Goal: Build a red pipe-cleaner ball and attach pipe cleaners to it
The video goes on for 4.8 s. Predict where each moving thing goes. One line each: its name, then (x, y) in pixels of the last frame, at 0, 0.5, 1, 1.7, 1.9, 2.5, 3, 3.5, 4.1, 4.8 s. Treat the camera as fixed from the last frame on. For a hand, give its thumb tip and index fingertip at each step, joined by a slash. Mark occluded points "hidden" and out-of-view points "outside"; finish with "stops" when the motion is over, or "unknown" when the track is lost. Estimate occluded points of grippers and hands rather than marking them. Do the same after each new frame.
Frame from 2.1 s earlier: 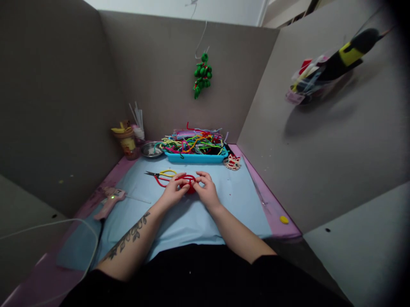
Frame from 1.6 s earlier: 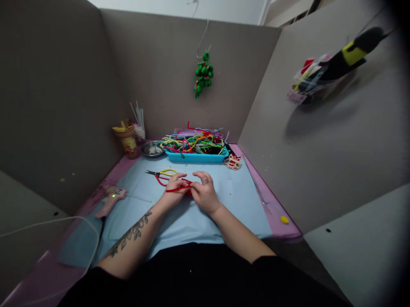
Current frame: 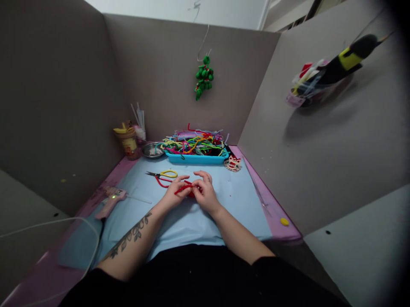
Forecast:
left hand: (192, 190)/(191, 189) (190, 187)/(189, 189) (190, 187)/(190, 189) (192, 187)/(186, 169) (193, 188)/(186, 169) (188, 188)/(189, 181) (191, 191)/(190, 186) (188, 183)/(185, 187) (185, 186)/(185, 189) (187, 187)/(184, 184)
right hand: (193, 187)/(190, 189) (193, 183)/(194, 185) (190, 184)/(190, 186) (195, 182)/(192, 181) (194, 184)/(190, 179) (197, 186)/(189, 185) (193, 191)/(190, 189) (194, 184)/(192, 181) (191, 186)/(193, 189) (196, 182)/(192, 182)

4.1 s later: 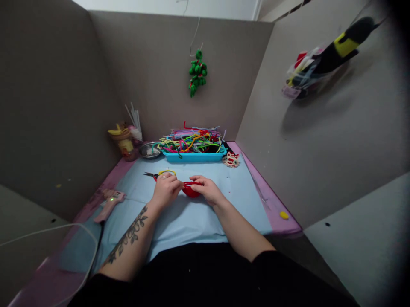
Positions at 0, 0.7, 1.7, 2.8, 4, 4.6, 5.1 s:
red pipe-cleaner ball: (191, 189) (187, 188) (183, 192) (188, 193) (190, 182) stops
left hand: (183, 186)/(183, 189) (184, 186)/(181, 183) (183, 186)/(181, 181) (186, 186)/(185, 188) (179, 178)/(178, 175) (188, 184)/(185, 170) (192, 187)/(188, 172)
right hand: (189, 186)/(191, 188) (193, 181)/(190, 181) (189, 189)/(187, 189) (190, 187)/(189, 189) (194, 183)/(199, 175) (191, 181)/(197, 177) (194, 179)/(199, 175)

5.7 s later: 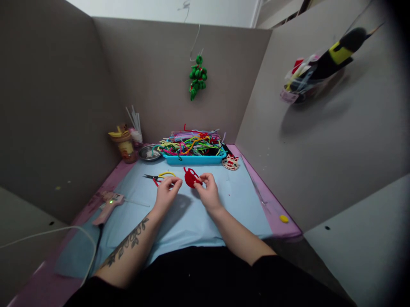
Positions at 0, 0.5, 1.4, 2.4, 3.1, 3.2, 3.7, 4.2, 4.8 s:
red pipe-cleaner ball: (192, 179) (189, 179) (190, 180) (191, 187) (188, 186) (187, 185) (190, 189) (187, 188) (192, 193)
left hand: (181, 181)/(181, 181) (183, 182)/(178, 178) (182, 188)/(187, 187) (193, 198)/(196, 181) (193, 195)/(190, 177) (193, 195)/(190, 177) (193, 198)/(195, 181) (193, 197)/(192, 178) (195, 205)/(198, 185)
right hand: (195, 184)/(200, 178) (193, 188)/(190, 187) (192, 189)/(191, 189) (196, 182)/(201, 180) (192, 184)/(194, 183) (193, 185)/(194, 183) (193, 190)/(193, 188) (194, 182)/(193, 182) (192, 186)/(198, 190)

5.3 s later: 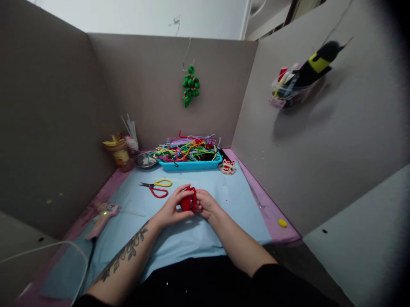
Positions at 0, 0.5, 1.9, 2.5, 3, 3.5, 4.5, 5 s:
red pipe-cleaner ball: (188, 200) (187, 199) (184, 195) (183, 192) (184, 194) (184, 194) (189, 199) (187, 198)
left hand: (192, 214)/(194, 193) (190, 211)/(193, 193) (189, 203)/(187, 185) (187, 200)/(187, 184) (189, 202)/(188, 185) (190, 202)/(183, 179) (185, 195)/(181, 181) (182, 193)/(179, 181)
right hand: (187, 194)/(191, 197) (189, 196)/(199, 199) (192, 194)/(188, 190) (187, 191)/(188, 190) (192, 187)/(192, 192) (196, 186)/(194, 191) (191, 188)/(194, 187) (190, 190)/(193, 188)

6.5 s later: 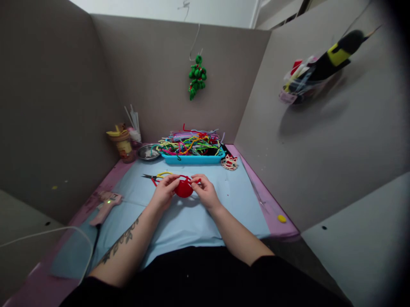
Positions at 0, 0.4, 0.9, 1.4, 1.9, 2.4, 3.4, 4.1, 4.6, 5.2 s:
red pipe-cleaner ball: (184, 188) (185, 188) (185, 188) (185, 187) (184, 187) (188, 189) (191, 189) (192, 191) (188, 187) (188, 189)
left hand: (181, 180)/(179, 178) (184, 184)/(183, 185) (185, 185)/(184, 187) (185, 185)/(184, 187) (187, 187)/(187, 189) (185, 185)/(182, 188) (184, 185)/(183, 182) (186, 189)/(187, 187) (184, 185)/(183, 190) (185, 187)/(186, 191)

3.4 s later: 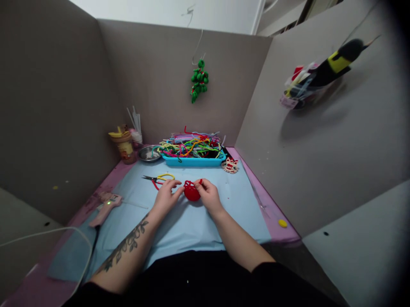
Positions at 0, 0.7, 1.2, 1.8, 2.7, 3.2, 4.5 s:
left hand: (185, 187)/(183, 184) (187, 191)/(188, 190) (184, 187)/(184, 192) (185, 189)/(186, 193) stops

